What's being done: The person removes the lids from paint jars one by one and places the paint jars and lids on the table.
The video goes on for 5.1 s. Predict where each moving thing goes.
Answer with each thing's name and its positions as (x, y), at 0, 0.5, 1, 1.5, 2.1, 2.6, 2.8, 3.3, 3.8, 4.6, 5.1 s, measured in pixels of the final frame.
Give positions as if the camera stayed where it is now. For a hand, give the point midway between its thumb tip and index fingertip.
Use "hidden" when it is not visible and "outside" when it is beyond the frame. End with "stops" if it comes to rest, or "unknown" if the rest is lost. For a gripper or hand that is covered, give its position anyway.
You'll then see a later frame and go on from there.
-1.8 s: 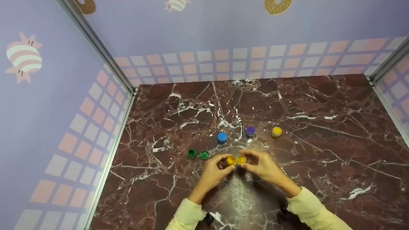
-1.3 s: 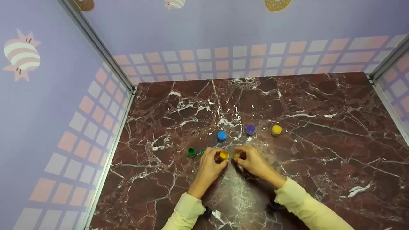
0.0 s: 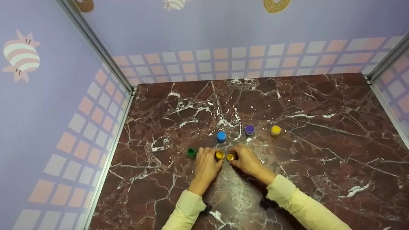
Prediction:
small blue paint jar: (221, 137) (221, 137) (221, 137) (221, 137) (221, 137) (221, 137) (222, 137) (237, 139) (247, 144) (253, 154) (252, 156)
left hand: (218, 153) (219, 152) (215, 153) (215, 158) (215, 163) (217, 162) (219, 161) (225, 159) (233, 156) (247, 156) (248, 157)
right hand: (228, 155) (225, 155) (229, 147) (230, 136) (218, 132) (215, 135) (217, 135) (230, 135) (240, 141) (245, 153) (244, 154)

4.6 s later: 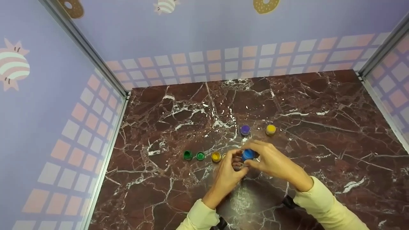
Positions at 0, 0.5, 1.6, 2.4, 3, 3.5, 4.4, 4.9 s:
left hand: (243, 157) (244, 158) (247, 153) stops
right hand: (240, 153) (240, 155) (242, 143) (244, 149) (244, 152) (248, 158) (247, 143) (244, 146)

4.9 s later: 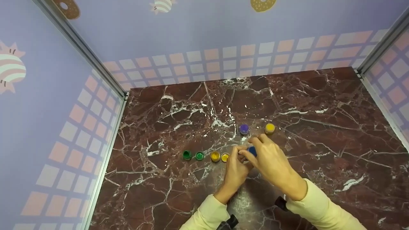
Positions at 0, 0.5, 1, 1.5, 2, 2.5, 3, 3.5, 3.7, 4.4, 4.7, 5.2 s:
right hand: (243, 145) (246, 147) (248, 150) (248, 153) (249, 156) (250, 157) (245, 147) (244, 143) (243, 145) (244, 147) (243, 148) (244, 151)

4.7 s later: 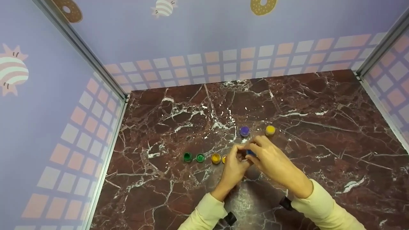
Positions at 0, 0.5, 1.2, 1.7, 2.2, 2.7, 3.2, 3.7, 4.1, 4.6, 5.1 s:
right hand: (244, 150) (245, 153) (248, 157) (247, 157) (244, 148) (245, 141) (241, 143) (243, 147) (243, 148) (245, 150) (246, 154)

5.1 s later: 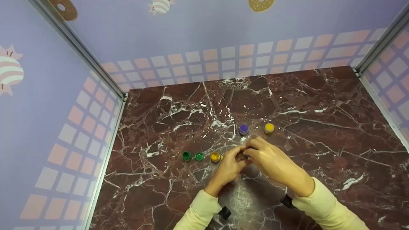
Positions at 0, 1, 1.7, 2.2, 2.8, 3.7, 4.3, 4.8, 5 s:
right hand: (244, 153) (241, 146) (241, 146) (243, 149) (243, 148) (244, 155) (245, 157) (241, 148) (244, 142)

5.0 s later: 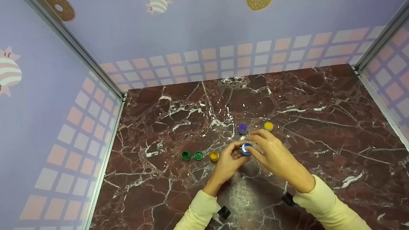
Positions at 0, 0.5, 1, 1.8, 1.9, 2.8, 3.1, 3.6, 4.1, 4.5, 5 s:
small blue paint jar: (246, 149) (247, 148) (247, 149) (246, 152) (246, 152) (247, 157) (247, 156) (248, 154) stops
right hand: (243, 141) (241, 144) (240, 145) (240, 147) (240, 148) (248, 154) (249, 156) (248, 158) (239, 150) (239, 143) (241, 147)

